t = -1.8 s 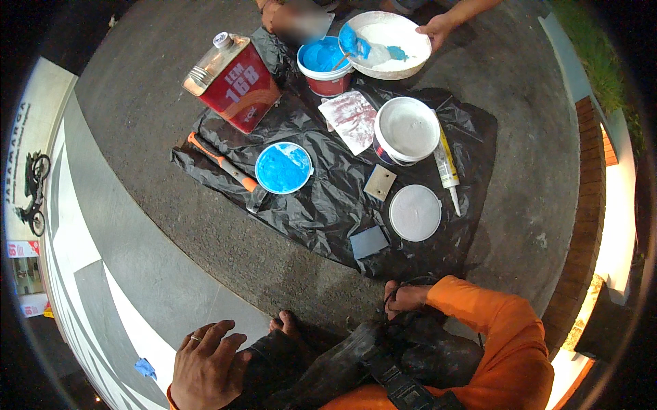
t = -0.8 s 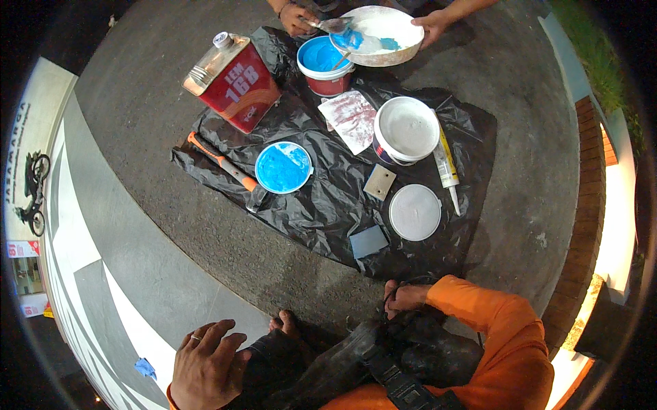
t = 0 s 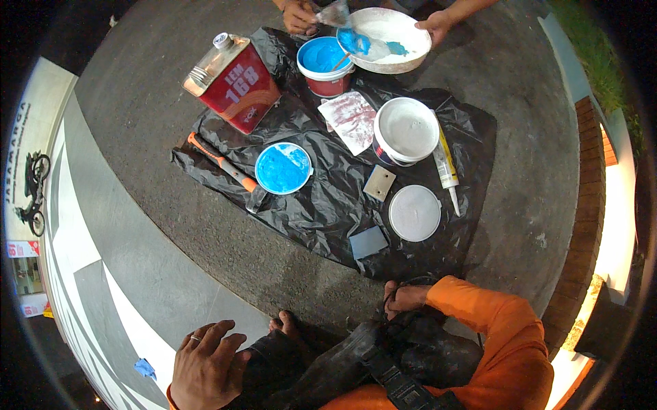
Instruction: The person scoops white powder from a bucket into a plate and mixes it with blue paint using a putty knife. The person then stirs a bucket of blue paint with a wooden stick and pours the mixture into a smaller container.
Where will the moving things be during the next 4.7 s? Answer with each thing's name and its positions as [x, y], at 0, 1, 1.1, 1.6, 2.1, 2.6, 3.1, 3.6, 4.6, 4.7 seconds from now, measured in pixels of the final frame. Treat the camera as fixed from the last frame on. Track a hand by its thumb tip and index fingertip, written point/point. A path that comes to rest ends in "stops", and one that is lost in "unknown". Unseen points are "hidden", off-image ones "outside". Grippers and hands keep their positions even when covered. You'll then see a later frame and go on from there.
wooden stirring stick: [342, 61] [342, 61] [342, 61] [342, 61] [342, 61] [342, 61] [342, 61] [342, 61] [356, 69] [355, 68]
right hand: [387, 305]/[394, 309] [386, 305]/[391, 310] [387, 304]/[393, 310] [387, 304]/[391, 309] [386, 305]/[393, 309] [387, 306]/[394, 309] [400, 304]/[410, 305] [332, 104]/[328, 112] [331, 77]/[328, 84] [330, 78]/[328, 85]

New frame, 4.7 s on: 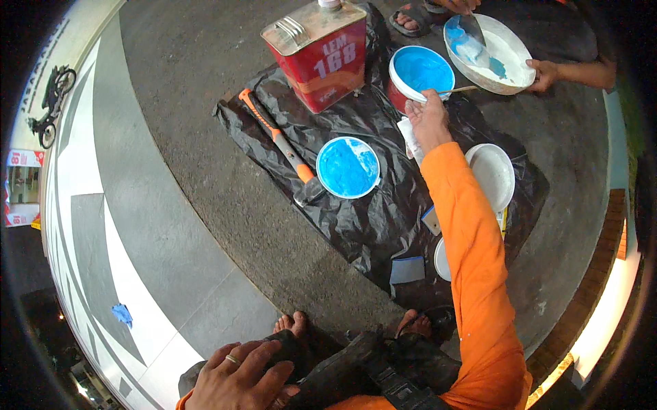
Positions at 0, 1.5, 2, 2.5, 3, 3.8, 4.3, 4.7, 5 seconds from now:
red and white bucket of blue paint: [420, 78] [400, 212] [398, 226] stops
wooden stirring stick: [455, 90] [449, 236] [444, 249] [437, 240] [419, 212] [414, 204] [424, 223] [422, 234] [432, 220]
left hand: [288, 388]/[288, 362] outside/[306, 389] outside/[298, 387] outside/[291, 391] stops
right hand: [425, 87]/[417, 92] [422, 239]/[414, 237] [440, 273]/[443, 269] [460, 244]/[459, 240] [438, 208]/[440, 206] [432, 211]/[432, 207] [451, 229]/[450, 224] [436, 236]/[436, 232] [455, 222]/[457, 220]

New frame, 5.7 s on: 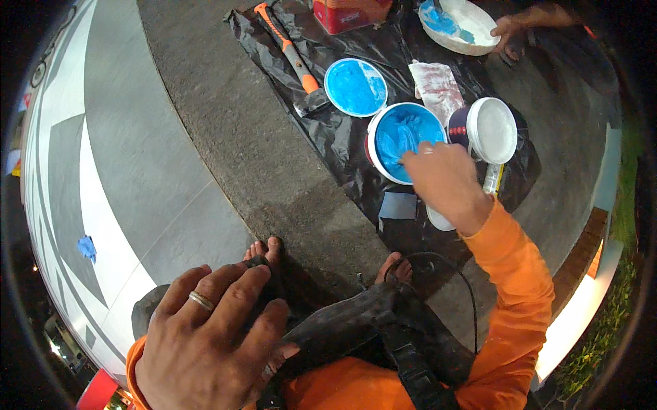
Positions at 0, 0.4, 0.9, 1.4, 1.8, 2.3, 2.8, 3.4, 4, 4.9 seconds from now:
wooden stirring stick: [401, 162] [435, 138] [433, 134] [433, 136] [429, 138] [409, 149] [404, 143] [397, 135] [423, 115] [427, 143]
right hand: [417, 165]/[419, 166] [462, 138]/[464, 142] [455, 135]/[454, 134] [455, 140]/[454, 139] [449, 142]/[449, 142] [430, 151]/[430, 152] [402, 133]/[404, 135] [417, 135]/[414, 135] [443, 116]/[439, 115] [450, 143]/[449, 142]

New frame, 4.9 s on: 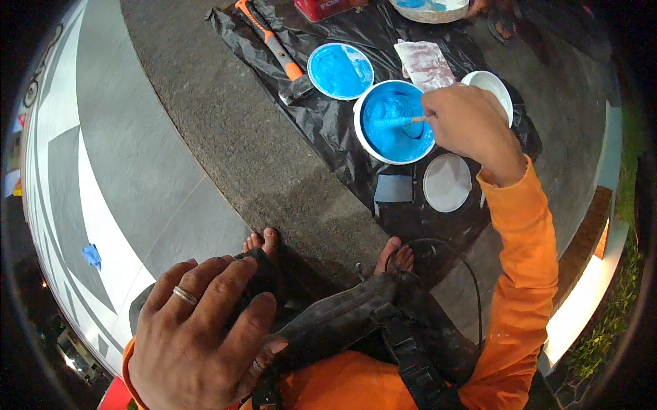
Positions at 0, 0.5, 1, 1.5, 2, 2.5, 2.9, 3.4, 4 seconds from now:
wooden stirring stick: [415, 120] [420, 128] [416, 116] [419, 132] [400, 142] [413, 130] [418, 109] [410, 120] [419, 120]
left hand: [295, 351]/[263, 300] [292, 348]/[259, 300] [289, 346]/[259, 297] [284, 347]/[253, 299] [291, 348]/[257, 299] [282, 347]/[251, 299] [284, 348]/[254, 298] [276, 348]/[247, 301] [284, 340]/[254, 291]
right hand: [439, 119]/[438, 118] [439, 124]/[439, 123] [438, 112]/[435, 108] [435, 140]/[436, 139] [416, 140]/[419, 140] [428, 130]/[431, 131] [436, 107]/[437, 106] [425, 125]/[423, 122] [449, 122]/[444, 118]

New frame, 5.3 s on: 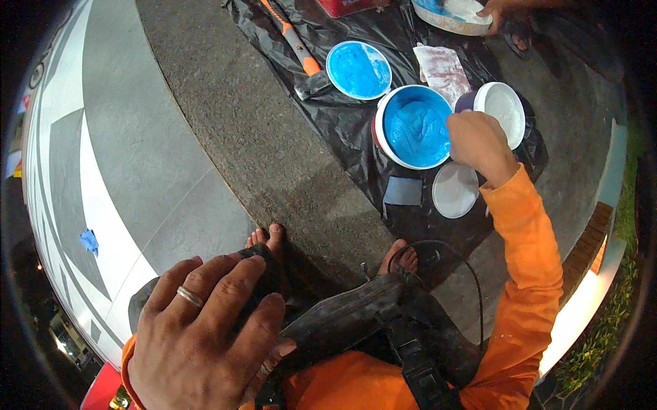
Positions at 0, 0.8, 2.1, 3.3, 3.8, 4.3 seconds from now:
wooden stirring stick: [448, 143] [427, 151] [445, 131] [441, 127] [421, 133] [409, 92]
right hand: [461, 138]/[460, 136] [443, 150]/[443, 146] [464, 130]/[465, 134] [465, 127]/[461, 126] [441, 133]/[438, 133] [430, 86]/[427, 83]

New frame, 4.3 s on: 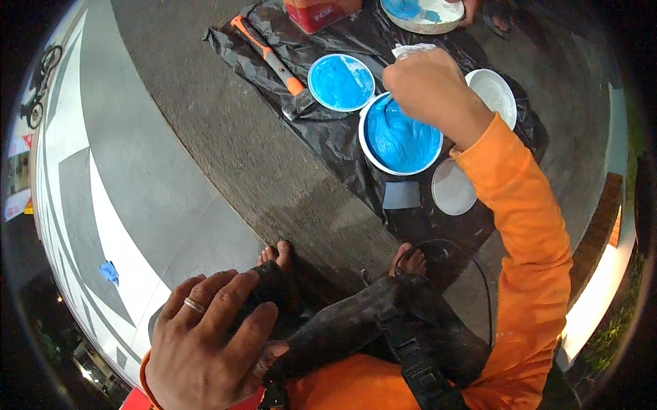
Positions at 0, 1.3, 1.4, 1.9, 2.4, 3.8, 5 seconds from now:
wooden stirring stick: [388, 97] [426, 110] [439, 131] [425, 94] [428, 102] [419, 131] [399, 100]
right hand: [408, 87]/[404, 84] [447, 122]/[446, 122] [455, 128]/[453, 128] [443, 86]/[442, 85] [448, 103]/[450, 105] [435, 139]/[436, 138] [414, 100]/[414, 96]

